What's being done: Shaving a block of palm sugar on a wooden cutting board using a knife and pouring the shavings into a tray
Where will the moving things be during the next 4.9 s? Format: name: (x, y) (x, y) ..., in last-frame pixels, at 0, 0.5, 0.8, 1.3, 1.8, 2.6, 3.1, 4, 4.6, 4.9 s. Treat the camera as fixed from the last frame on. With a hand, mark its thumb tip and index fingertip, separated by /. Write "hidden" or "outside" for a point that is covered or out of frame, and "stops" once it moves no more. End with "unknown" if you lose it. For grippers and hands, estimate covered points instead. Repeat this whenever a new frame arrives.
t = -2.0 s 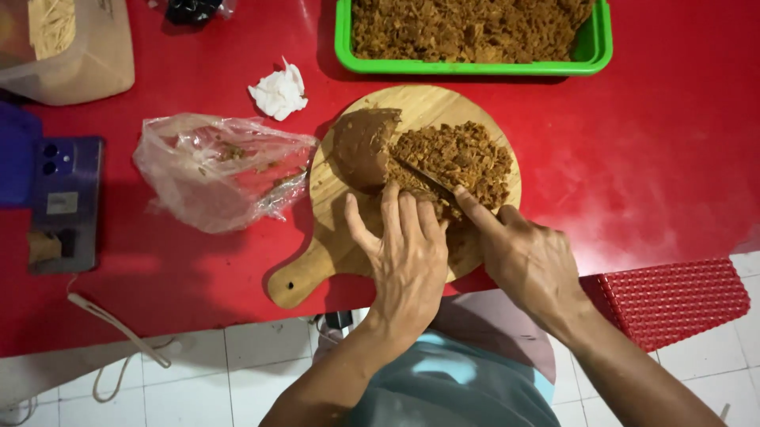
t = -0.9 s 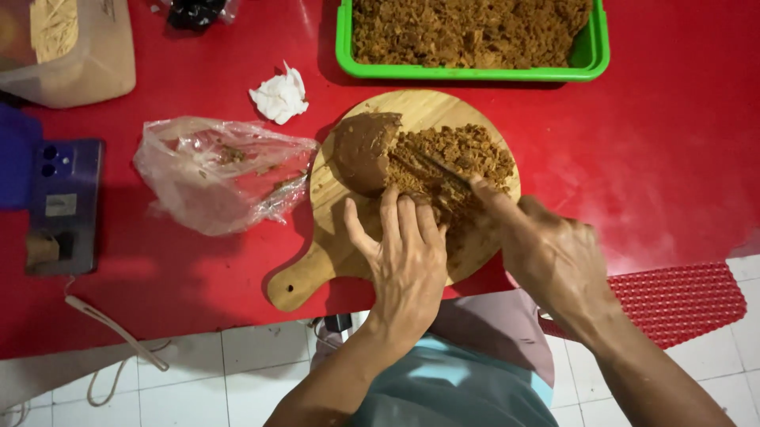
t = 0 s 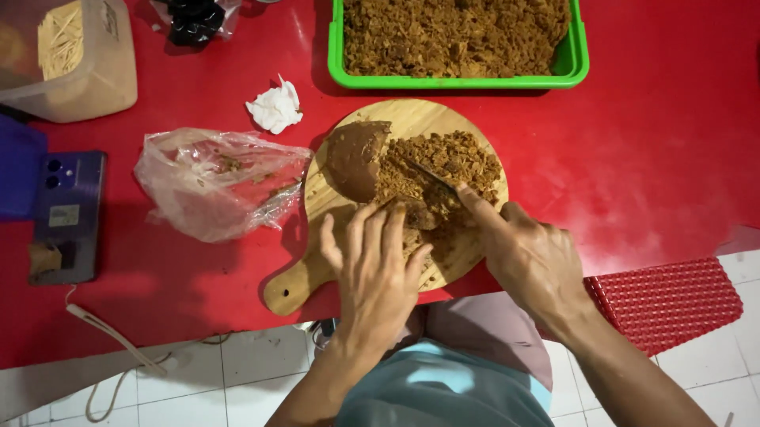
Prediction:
kitchen knife with dark handle: (451, 189) (437, 192) (446, 193) (435, 201) (439, 202) (478, 214) (477, 221) (494, 12) (454, 39) outside
round wooden cutting board: (399, 200) (399, 200) (402, 200) (402, 201) (400, 202) (416, 214) (411, 229) (387, 115) (395, 97) (393, 79)
large dome-shaped palm sugar block: (354, 159) (354, 159) (354, 159) (354, 159) (354, 159) (363, 176) (347, 189) (322, 70) (342, 50) (335, 36)
small palm sugar chunk: (413, 215) (413, 215) (413, 215) (413, 215) (413, 215) (435, 227) (431, 241) (404, 105) (417, 80) (410, 65)
pile of palm sugar shavings: (442, 170) (442, 170) (442, 170) (442, 170) (442, 170) (453, 174) (446, 180) outside hidden hidden
left hand: (429, 243)/(400, 207) (338, 277)/(312, 244) (329, 289)/(308, 248) (324, 288)/(307, 248) (323, 291)/(304, 250) (374, 316)/(323, 225) (374, 335)/(301, 248) (352, 227)/(272, 135) (353, 202)/(288, 101) (355, 189)/(282, 89)
right hand: (502, 225)/(467, 187) (491, 234)/(452, 195) (512, 230)/(463, 186) (488, 236)/(451, 199) (480, 226)/(454, 197) (518, 231)/(516, 227) (515, 234)/(520, 234) (520, 16)/(525, 14) (483, 37)/(477, 37) (517, 9)/(523, 18)

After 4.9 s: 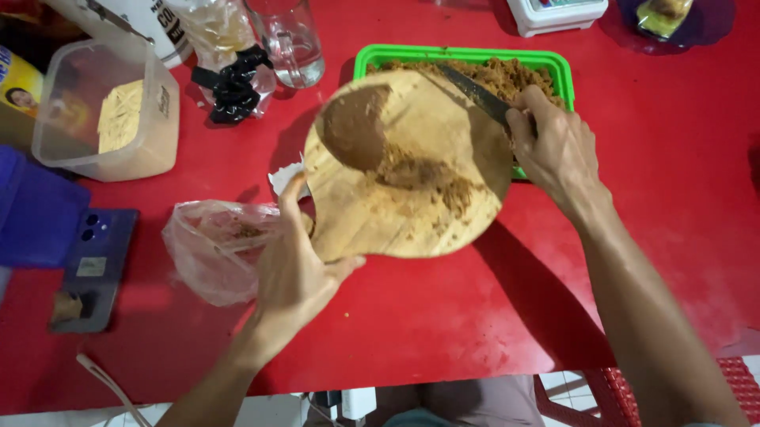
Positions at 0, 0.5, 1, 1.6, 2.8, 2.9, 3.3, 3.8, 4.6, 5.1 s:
kitchen knife with dark handle: (493, 104) (489, 153) (534, 91) (465, 120) (447, 130) (451, 136) (442, 97) (421, 97) (466, 178) (449, 75)
round wooden cutting board: (401, 168) (388, 117) (390, 146) (394, 187) (408, 206) (406, 205) (414, 208) (411, 206) stops
large dome-shaped palm sugar block: (354, 127) (337, 80) (337, 106) (341, 147) (372, 167) (369, 167) (373, 170) (374, 173) (372, 168) (362, 164)
small palm sugar chunk: (413, 173) (401, 112) (401, 143) (406, 185) (431, 211) (429, 208) (429, 211) (429, 214) (433, 207) (422, 208)
left hand: (360, 264)/(302, 175) (362, 205)/(301, 130) (360, 235)/(299, 156) (362, 284)/(299, 208) (381, 295)/(328, 230) (381, 294)/(326, 225) (384, 299)/(332, 238) (388, 297)/(336, 245) (387, 293)/(334, 230) (378, 298)/(322, 237)
right hand: (516, 115)/(522, 121) (516, 162)/(511, 150) (554, 105)/(559, 97) (486, 145)/(481, 124) (468, 167)/(458, 143) (484, 176)/(464, 158) (460, 109)/(454, 95) (461, 110)/(429, 94) (499, 193)/(480, 180) (472, 66)/(470, 67)

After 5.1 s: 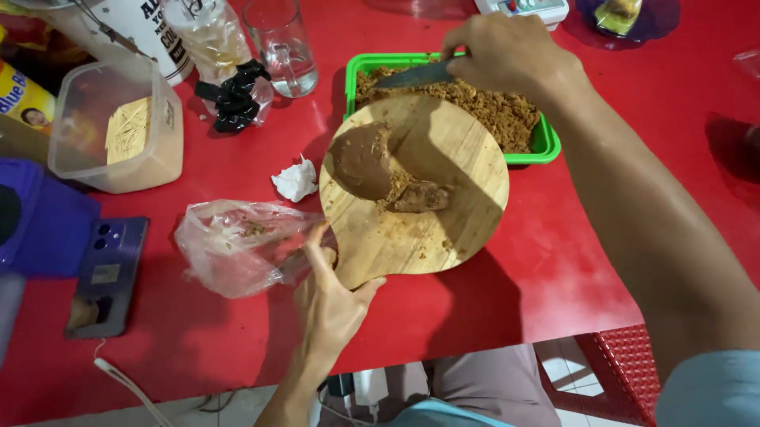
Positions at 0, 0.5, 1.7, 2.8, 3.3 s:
kitchen knife with dark handle: (435, 74) hidden (531, 210) (514, 220) (487, 228)
round wooden cutting board: (408, 190) (374, 196) (382, 268) (374, 267) (369, 281)
large dome-shaped palm sugar block: (360, 161) (313, 164) (332, 234) (327, 230) (321, 243)
small palm sugar chunk: (419, 197) (381, 206) (387, 272) (377, 271) (370, 289)
left hand: (385, 283)/(328, 228) (345, 305)/(270, 243) (344, 361)/(286, 297) (318, 362)/(283, 315) (308, 374)/(273, 318)

